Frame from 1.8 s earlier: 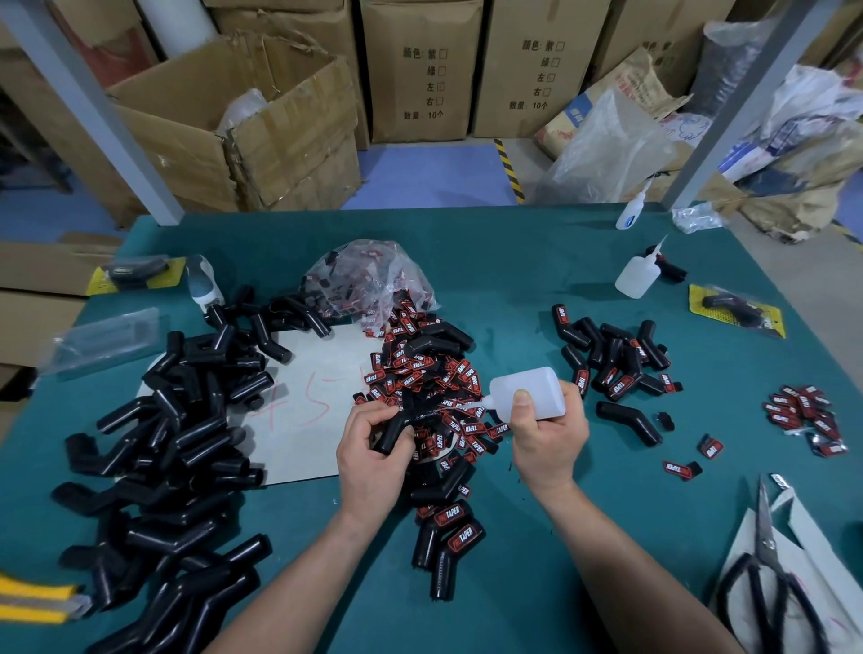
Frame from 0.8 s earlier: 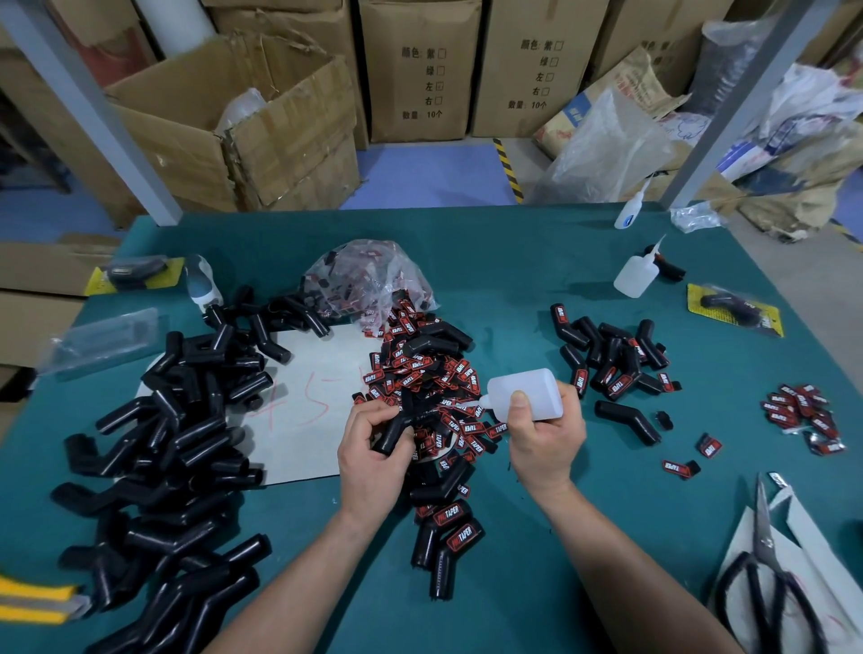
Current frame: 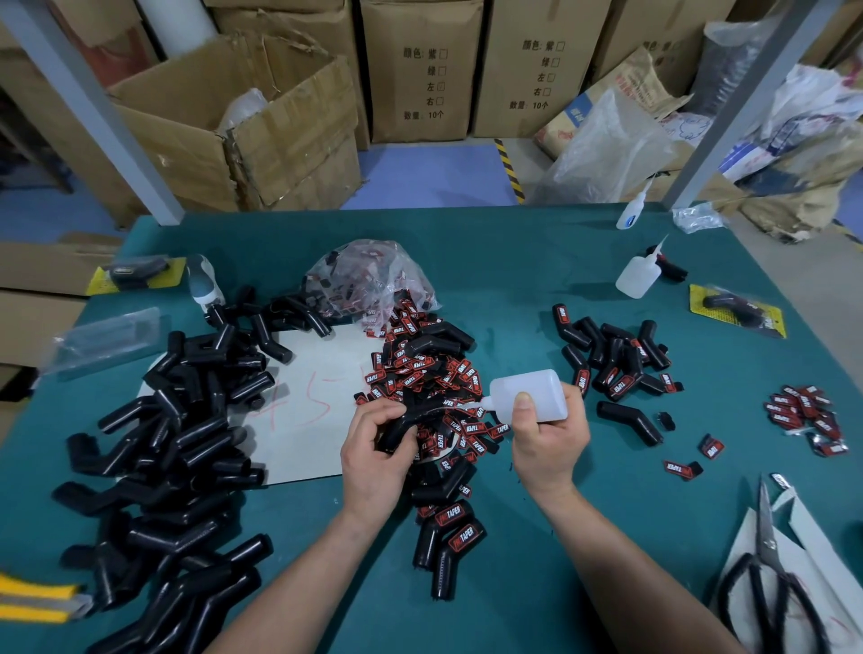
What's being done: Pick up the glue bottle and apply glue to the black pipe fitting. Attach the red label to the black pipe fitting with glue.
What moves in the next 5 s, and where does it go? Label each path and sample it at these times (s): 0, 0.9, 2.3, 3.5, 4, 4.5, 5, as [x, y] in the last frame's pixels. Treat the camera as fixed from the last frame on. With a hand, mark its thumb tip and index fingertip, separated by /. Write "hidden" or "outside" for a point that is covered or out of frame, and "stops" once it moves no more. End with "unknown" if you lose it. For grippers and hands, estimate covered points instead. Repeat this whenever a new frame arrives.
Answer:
translucent white glue bottle: [526, 398] [536, 382] [501, 377] stops
black angled pipe fitting: [406, 418] [401, 413] [403, 411] [405, 433] [409, 436] [399, 428] [390, 428]
left hand: [411, 429]/[407, 409] [405, 424]/[398, 405] [403, 420]/[397, 398] [420, 448]/[403, 422] [426, 457]/[407, 431] [412, 443]/[394, 423] [409, 440]/[387, 424]
right hand: [524, 394]/[535, 392] [535, 375]/[540, 377] [469, 424]/[462, 418] [438, 441]/[442, 434] [438, 443]/[438, 438] [452, 440]/[458, 438] [454, 438]/[440, 418]

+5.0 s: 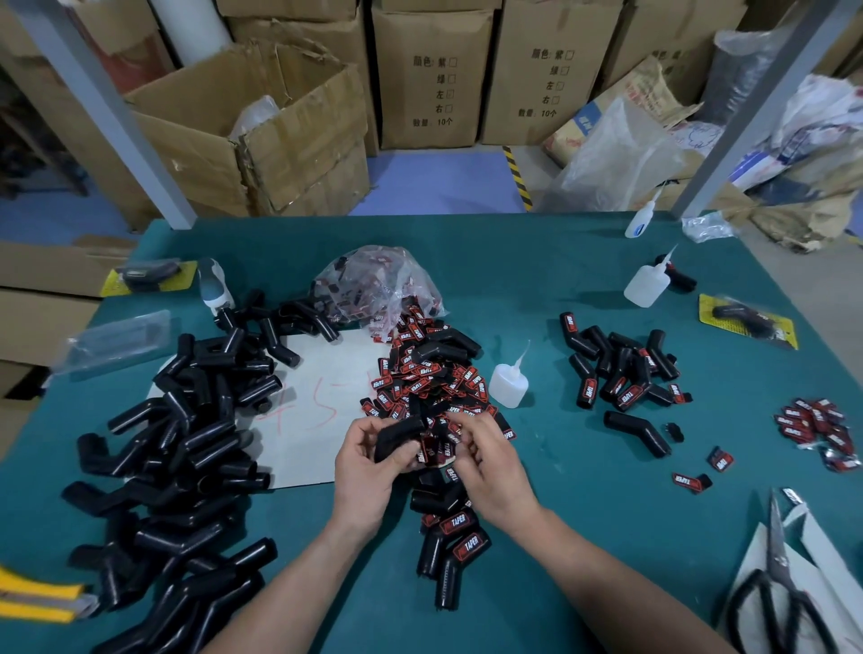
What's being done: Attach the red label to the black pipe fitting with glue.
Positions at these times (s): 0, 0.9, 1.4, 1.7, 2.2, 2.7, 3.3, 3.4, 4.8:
black angled pipe fitting: [396, 434] [399, 433] [410, 440] [419, 437] [426, 431] stops
small red label: hidden hidden [475, 412] [464, 422] [468, 421] [472, 423] [449, 432] stops
left hand: [415, 447]/[393, 430] [413, 440]/[404, 419] [418, 447]/[408, 421] [425, 445]/[419, 416] [436, 437]/[432, 406] [435, 437]/[427, 404] [438, 441]/[428, 411] stops
right hand: [461, 445]/[446, 425] [480, 445]/[457, 436] [476, 415]/[475, 406] [471, 420]/[470, 411] [478, 417]/[476, 407] [479, 418]/[475, 415] [462, 429]/[459, 424] [456, 434]/[452, 428] [454, 429]/[451, 421]

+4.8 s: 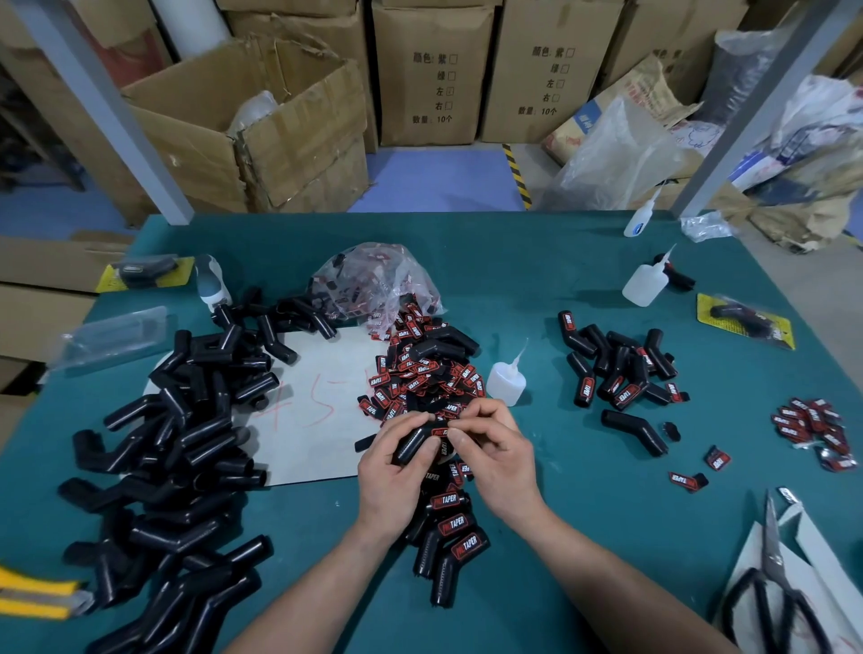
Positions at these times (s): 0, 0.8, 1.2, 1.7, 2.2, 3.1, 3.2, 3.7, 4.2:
right hand: [451, 427]/[448, 419] [445, 433]/[442, 439] [449, 430]/[449, 447] [442, 436]/[452, 458] [447, 435]/[464, 463] [447, 435]/[450, 452] [450, 432]/[449, 450] [455, 434]/[452, 445] [446, 438]/[453, 464]

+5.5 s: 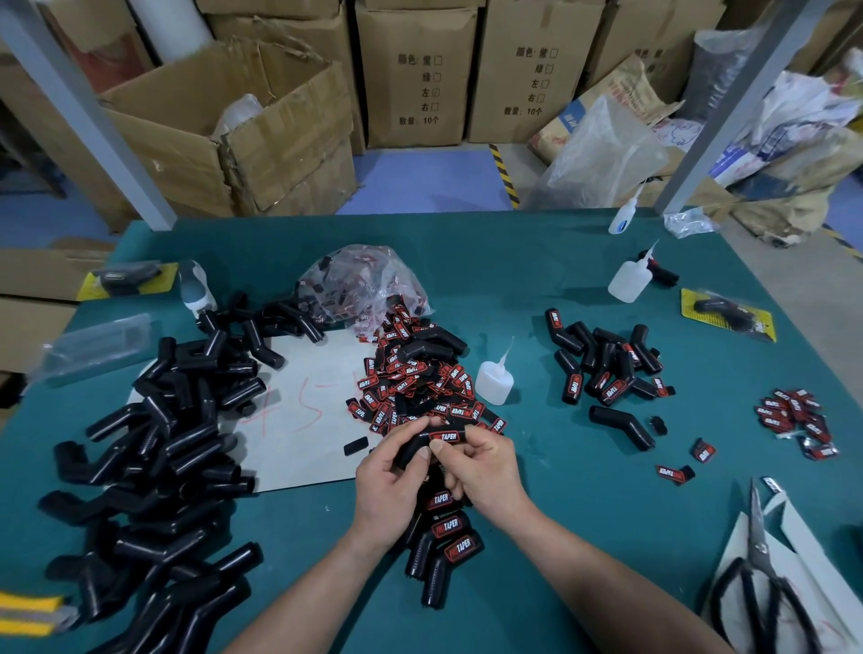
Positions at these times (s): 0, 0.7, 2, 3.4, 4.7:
left hand: [427, 446]/[428, 414] [426, 441]/[416, 412] [426, 446]/[423, 421] [421, 445]/[420, 433] [435, 452]/[442, 434]
right hand: [435, 442]/[439, 453] [439, 434]/[434, 441] [438, 441]/[435, 447] [438, 437]/[439, 466] [450, 435]/[461, 459]

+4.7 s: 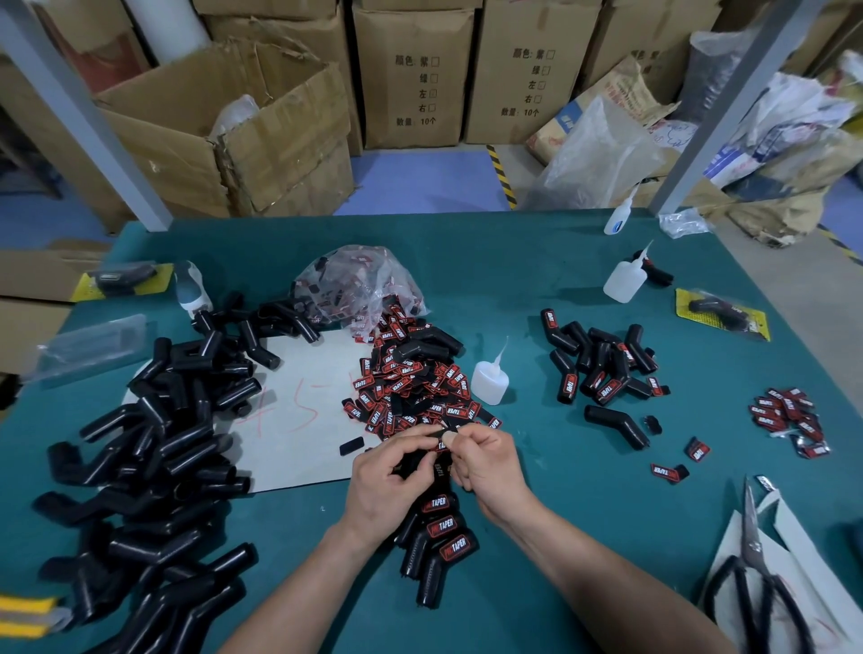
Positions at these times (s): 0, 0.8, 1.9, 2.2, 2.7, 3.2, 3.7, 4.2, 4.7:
black angled pipe fitting: [419, 450] [417, 449] [418, 446] [416, 444] [414, 441] [414, 434] [424, 442] [416, 438] [421, 445]
left hand: [430, 451]/[437, 434] [425, 450]/[431, 432] [429, 452]/[424, 425] [423, 449]/[420, 430] [412, 439]/[415, 427] [418, 437]/[421, 420] [426, 445]/[421, 427] [428, 444]/[428, 426] [430, 451]/[431, 436]
right hand: [445, 434]/[456, 459] [440, 435]/[447, 451] [435, 434]/[444, 464] [436, 432]/[445, 464] [431, 441]/[434, 455] [446, 428]/[437, 434] [441, 437]/[452, 456] [440, 437]/[438, 447] [435, 444]/[431, 460]

